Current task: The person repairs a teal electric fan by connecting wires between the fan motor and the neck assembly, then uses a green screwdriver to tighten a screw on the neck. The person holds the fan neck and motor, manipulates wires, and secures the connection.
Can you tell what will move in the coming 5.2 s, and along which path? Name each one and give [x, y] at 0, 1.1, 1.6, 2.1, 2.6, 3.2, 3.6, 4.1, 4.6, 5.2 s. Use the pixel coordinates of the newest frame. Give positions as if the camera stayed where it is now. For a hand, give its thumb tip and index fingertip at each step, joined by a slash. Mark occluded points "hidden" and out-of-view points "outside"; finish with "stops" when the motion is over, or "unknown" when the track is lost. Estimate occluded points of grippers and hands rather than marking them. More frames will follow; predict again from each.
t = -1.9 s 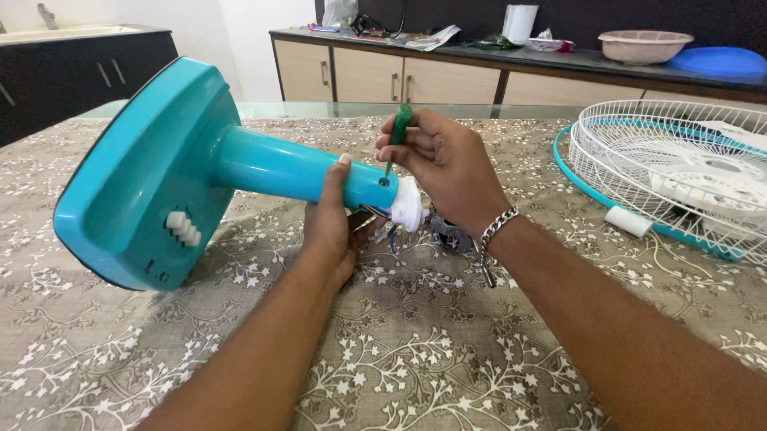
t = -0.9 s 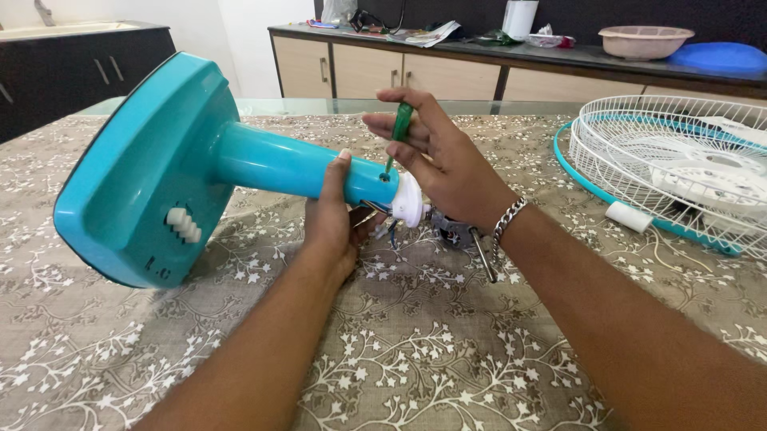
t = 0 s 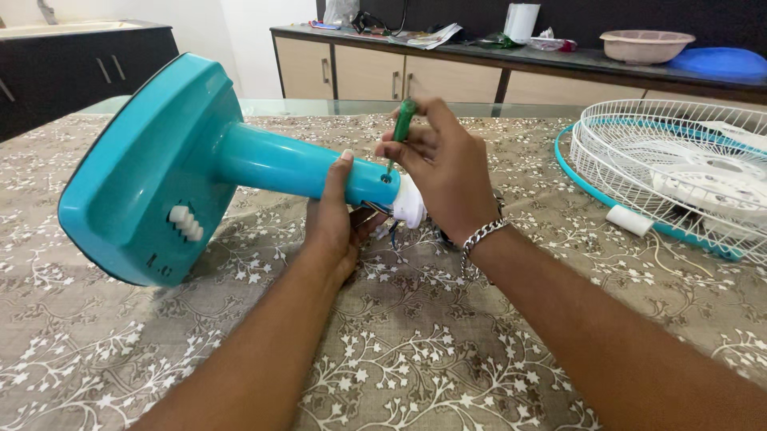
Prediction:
green screwdriver: [399, 133] [399, 132] [403, 132] [398, 137] [398, 131] [391, 132] [399, 137] [399, 134] [423, 116] [536, 196]
right hand: [384, 139]/[394, 112] [396, 136]/[393, 117] [395, 140]/[395, 85] [398, 152]/[388, 130] [391, 143]/[389, 121] [380, 153]/[385, 87] [405, 133]/[392, 94] [395, 127]/[395, 101] [428, 87]/[433, 73] [529, 193]/[532, 191]

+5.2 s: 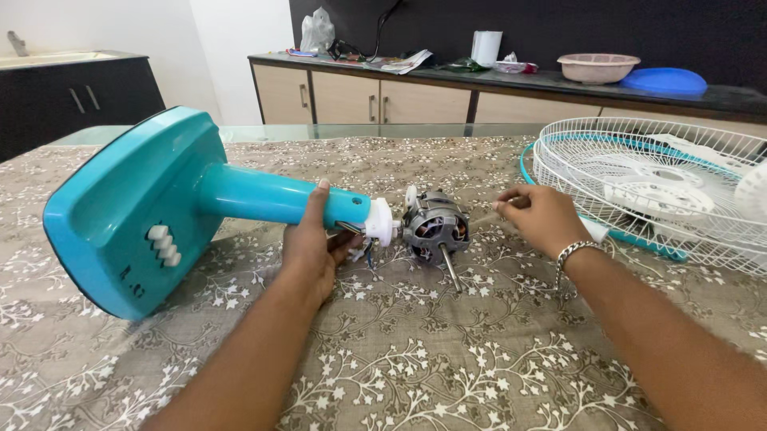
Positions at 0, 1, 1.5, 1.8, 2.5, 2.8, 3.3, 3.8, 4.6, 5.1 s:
teal fan stand with attached motor: [210, 194] [213, 193] [214, 193] [211, 173] [226, 146] [228, 150] [214, 125] [215, 156] [195, 187] [194, 197]
green screwdriver: [501, 211] [499, 231] hidden hidden hidden hidden hidden [524, 240] stops
white plastic motor cover: [754, 196] [754, 196] [754, 196] [754, 196] [754, 196] [754, 196] [754, 196] [754, 196] [754, 196] [756, 136]
left hand: [322, 185]/[332, 201] [317, 184]/[329, 201] [311, 185]/[313, 196] [306, 181]/[311, 187] [295, 177]/[323, 167] [302, 178]/[325, 170] [286, 121]/[305, 137] [300, 145]/[330, 152] [287, 183]/[312, 173] [287, 198]/[282, 184]
right hand: [496, 207]/[499, 205] [494, 216]/[502, 214] [482, 213]/[490, 217] [457, 209]/[471, 226] [445, 216]/[469, 208] [437, 228]/[454, 208] [420, 213]/[485, 121] [409, 229]/[471, 148] [644, 155]/[725, 125] unknown

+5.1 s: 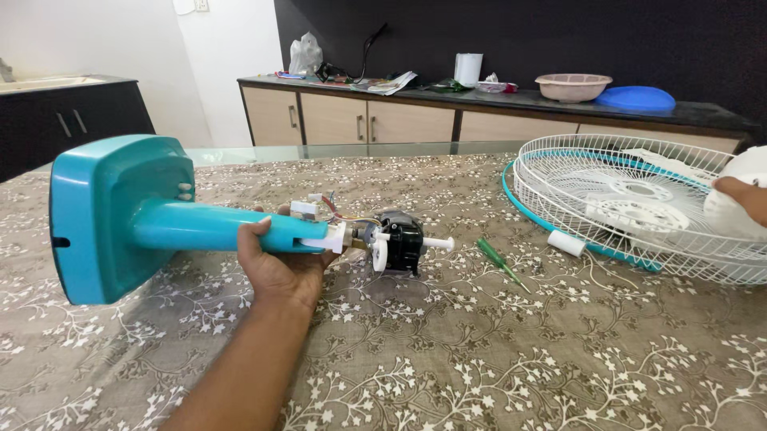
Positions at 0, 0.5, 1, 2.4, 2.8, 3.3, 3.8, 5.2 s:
teal fan stand with attached motor: [171, 225] [172, 235] [165, 243] [157, 247] [157, 247] [157, 247] [159, 241] [144, 227]
white plastic motor cover: [716, 153] [706, 87] [502, 168] [481, 191] [507, 237] [532, 265] [494, 278] [410, 247]
left hand: [268, 222]/[263, 208] [269, 223]/[291, 216] [282, 226]/[274, 249] [374, 325]/[403, 209] [363, 304]/[365, 199] [259, 240]/[255, 255] [263, 217]/[275, 217] [262, 203]/[270, 196]

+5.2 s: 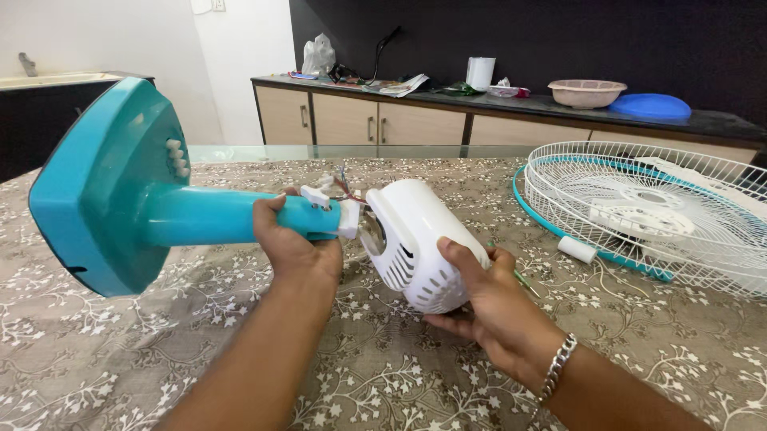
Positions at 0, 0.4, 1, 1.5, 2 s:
teal fan stand with attached motor: [168, 215] [163, 230] [155, 242] [138, 230] [137, 223]
white plastic motor cover: [423, 244] [414, 236] [405, 236] [395, 225] [387, 229]
left hand: [277, 198]/[285, 192] [271, 203]/[278, 200] [265, 213]/[274, 207] [258, 203]/[267, 196] [246, 197]/[258, 190]
right hand: [442, 238]/[478, 251] [431, 234]/[439, 240] [417, 225]/[437, 238] [389, 225]/[443, 237] [422, 227]/[402, 242]

